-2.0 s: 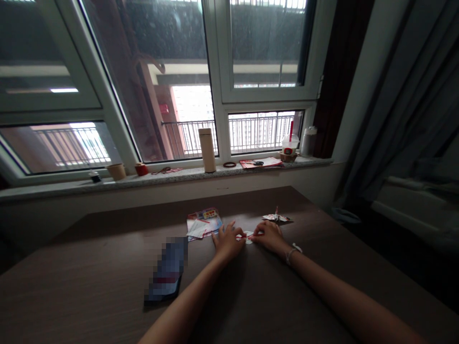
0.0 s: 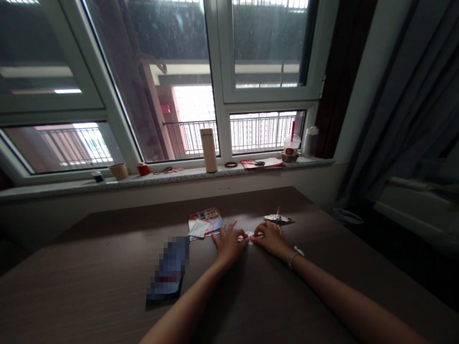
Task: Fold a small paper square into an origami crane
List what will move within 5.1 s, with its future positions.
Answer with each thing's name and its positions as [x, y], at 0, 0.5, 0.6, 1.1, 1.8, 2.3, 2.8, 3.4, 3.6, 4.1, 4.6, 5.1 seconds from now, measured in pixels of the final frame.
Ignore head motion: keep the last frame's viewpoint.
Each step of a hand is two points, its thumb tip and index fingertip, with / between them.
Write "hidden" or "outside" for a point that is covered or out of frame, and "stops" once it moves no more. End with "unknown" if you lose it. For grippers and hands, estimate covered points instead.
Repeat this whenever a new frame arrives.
left hand: [247, 240]/[246, 239] [248, 240]/[246, 237] [247, 241]/[245, 237] [247, 241]/[245, 238] [244, 241]/[244, 238] [244, 242]/[244, 238] [243, 242]/[244, 237] [243, 242]/[245, 237] [243, 242]/[244, 237] [242, 242]/[242, 232] [243, 242]/[243, 234] [240, 237]/[241, 226]
right hand: [252, 238]/[255, 236] [251, 237]/[254, 236] [252, 238]/[254, 236] [252, 238]/[254, 236] [255, 238]/[255, 236] [257, 239]/[254, 235] [258, 238]/[254, 236] [260, 239]/[255, 235] [259, 239]/[255, 235] [260, 238]/[255, 231] [257, 233]/[254, 232] [257, 228]/[256, 230]

